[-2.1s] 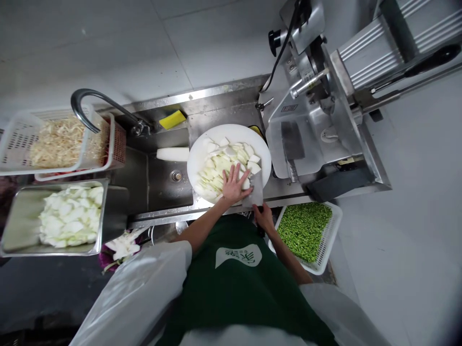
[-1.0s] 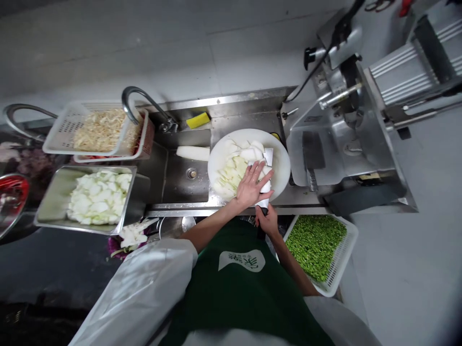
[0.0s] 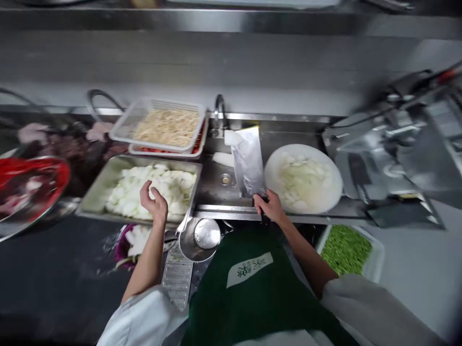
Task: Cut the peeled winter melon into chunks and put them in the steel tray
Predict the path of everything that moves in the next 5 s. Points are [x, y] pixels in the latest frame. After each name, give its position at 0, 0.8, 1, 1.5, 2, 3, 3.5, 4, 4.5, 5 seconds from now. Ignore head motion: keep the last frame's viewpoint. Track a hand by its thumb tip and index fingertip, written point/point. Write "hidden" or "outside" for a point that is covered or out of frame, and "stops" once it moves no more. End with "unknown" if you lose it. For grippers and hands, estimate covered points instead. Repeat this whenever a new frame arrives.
steel cleaver with black handle: [250, 171] [326, 215] [315, 202] [312, 193] [316, 192] [165, 190] [238, 179] [347, 214] [340, 196] [321, 190]
bunch of winter melon chunks: [297, 187] [297, 187] [302, 180] [303, 179] [309, 178] [153, 189] hidden hidden hidden hidden
bunch of winter melon chunks: hidden hidden hidden hidden hidden [309, 172] [309, 172] [309, 172] [318, 170] [311, 169]
left hand: [154, 187]/[153, 181] [303, 202]/[299, 183] [306, 200]/[304, 182] [307, 201]/[305, 187] [315, 200]/[314, 184] [157, 188]/[145, 182] [139, 186]/[135, 180] [283, 171]/[277, 159] [311, 176]/[305, 165] [316, 178]/[307, 169]
right hand: [256, 196]/[261, 202] [322, 225]/[320, 235] [308, 214]/[307, 222] [301, 205]/[300, 212] [305, 205]/[303, 212] [174, 199]/[176, 200] [247, 202]/[253, 210] [348, 222]/[348, 236] [341, 205]/[342, 213] [320, 192]/[318, 198]

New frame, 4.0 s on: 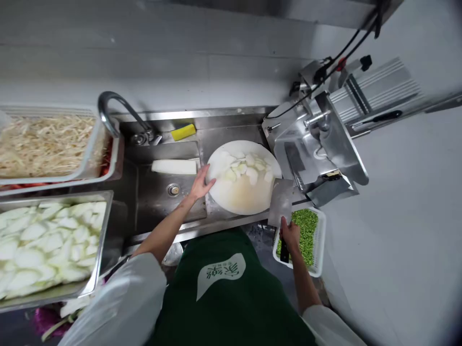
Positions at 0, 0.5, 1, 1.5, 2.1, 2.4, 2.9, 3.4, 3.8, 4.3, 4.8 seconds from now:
steel cleaver with black handle: [281, 207] [277, 187] [260, 186] [256, 193] [256, 196] [219, 199] [18, 245] [176, 210] [258, 192] [278, 184] [261, 171]
bunch of winter melon chunks: [245, 168] [254, 166] [248, 166] [249, 169] [252, 174] [204, 175] [34, 264] hidden hidden hidden hidden
left hand: [215, 178]/[209, 164] [247, 175]/[242, 164] [252, 176]/[244, 167] [253, 179]/[246, 172] [257, 182]/[252, 174] [203, 187]/[197, 177] outside/[0, 259] outside [185, 176]/[182, 162] [250, 161]/[250, 159] [251, 184]/[248, 168]
right hand: [282, 216]/[284, 228] [279, 196]/[280, 204] [259, 188]/[258, 195] [256, 193]/[255, 198] [256, 198]/[254, 204] [215, 205]/[217, 209] [66, 248]/[71, 243] unknown

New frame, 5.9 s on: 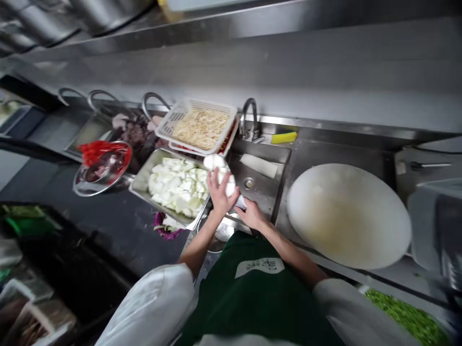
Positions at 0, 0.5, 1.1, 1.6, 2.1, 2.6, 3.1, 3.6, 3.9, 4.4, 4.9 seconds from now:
steel cleaver with black handle: [239, 200] [262, 191] [385, 262] [336, 200] [248, 187] [351, 206] [336, 194] [320, 180] stops
long peeled winter melon piece: [259, 165] [259, 165] [259, 165] [259, 165] [259, 165] [259, 165] [258, 164] [257, 165] [256, 169] [248, 165] [243, 170]
left hand: [237, 187]/[230, 174] [180, 179]/[181, 174] [353, 182]/[357, 176] [340, 205]/[339, 191] unknown
right hand: [234, 207]/[236, 206] [266, 211]/[270, 215] [375, 278]/[375, 291] [327, 222]/[328, 225] [259, 205]/[262, 208] [348, 235]/[349, 223] unknown

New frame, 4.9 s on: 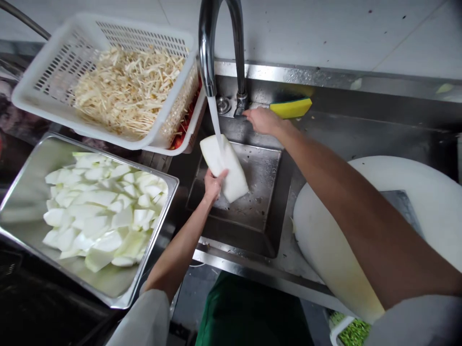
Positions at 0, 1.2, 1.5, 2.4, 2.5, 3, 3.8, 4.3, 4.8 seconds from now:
steel cleaver with black handle: [403, 210] outside outside outside outside outside [458, 288] [451, 274] outside
long peeled winter melon piece: [224, 167] [367, 273] [360, 266] [383, 245] stops
left hand: [228, 170]/[221, 165] [334, 267]/[359, 255] [385, 287]/[354, 237] [352, 206]/[341, 192] [383, 190]/[362, 180] [418, 253]/[397, 240] [384, 243]/[365, 232] [408, 252]/[398, 239] [387, 267]/[378, 259]
right hand: [249, 117]/[248, 115] outside outside outside outside outside [459, 324]/[444, 307] [461, 309]/[436, 285] outside

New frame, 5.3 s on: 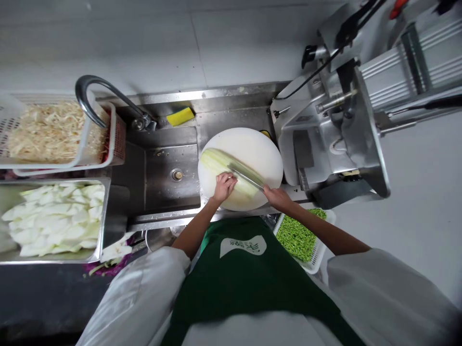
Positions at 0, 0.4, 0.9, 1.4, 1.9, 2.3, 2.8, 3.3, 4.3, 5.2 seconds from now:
steel cleaver with black handle: [248, 177] [278, 177] [263, 174] [265, 178] [255, 160] [256, 167] [255, 166] [251, 162] [255, 166] [249, 167]
long peeled winter melon piece: [231, 173] [233, 172] [227, 181] [226, 185] [226, 186] [224, 186] stops
left hand: [236, 181]/[237, 180] [226, 184]/[235, 168] [232, 196]/[230, 170] [258, 175]/[257, 177] [256, 176]/[255, 178] [256, 176]/[256, 177] [255, 176]/[254, 177] [253, 176]/[253, 178] [252, 177]/[252, 179] [247, 178]/[247, 179]
right hand: [266, 194]/[266, 191] [292, 200]/[294, 201] [270, 194]/[270, 194] [279, 203]/[277, 201] [265, 182]/[264, 181] [266, 188]/[266, 186] [266, 186]/[267, 186] [263, 184]/[263, 184] [266, 192]/[268, 193] [259, 190]/[261, 180]

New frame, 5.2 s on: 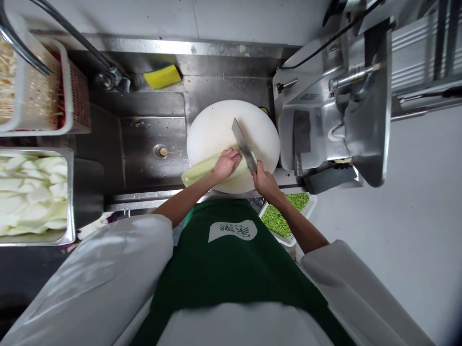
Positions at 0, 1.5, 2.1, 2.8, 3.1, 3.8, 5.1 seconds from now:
steel cleaver with black handle: [244, 147] [232, 141] [226, 142] [233, 151] [231, 153] [229, 145] [216, 140]
long peeled winter melon piece: [213, 167] [205, 168] [203, 169] [203, 169] [202, 170] [204, 170] [198, 168]
left hand: [241, 159]/[240, 161] [233, 159]/[233, 161] [232, 159]/[234, 161] [230, 161]/[231, 162] [230, 161]/[232, 161] [228, 161]/[229, 163] [209, 181]/[207, 153]
right hand: [253, 174]/[255, 162] [243, 164]/[247, 151] [238, 168]/[245, 156] [245, 176]/[253, 160] [244, 179]/[252, 162] [238, 169]/[246, 155] [230, 165]/[235, 167]

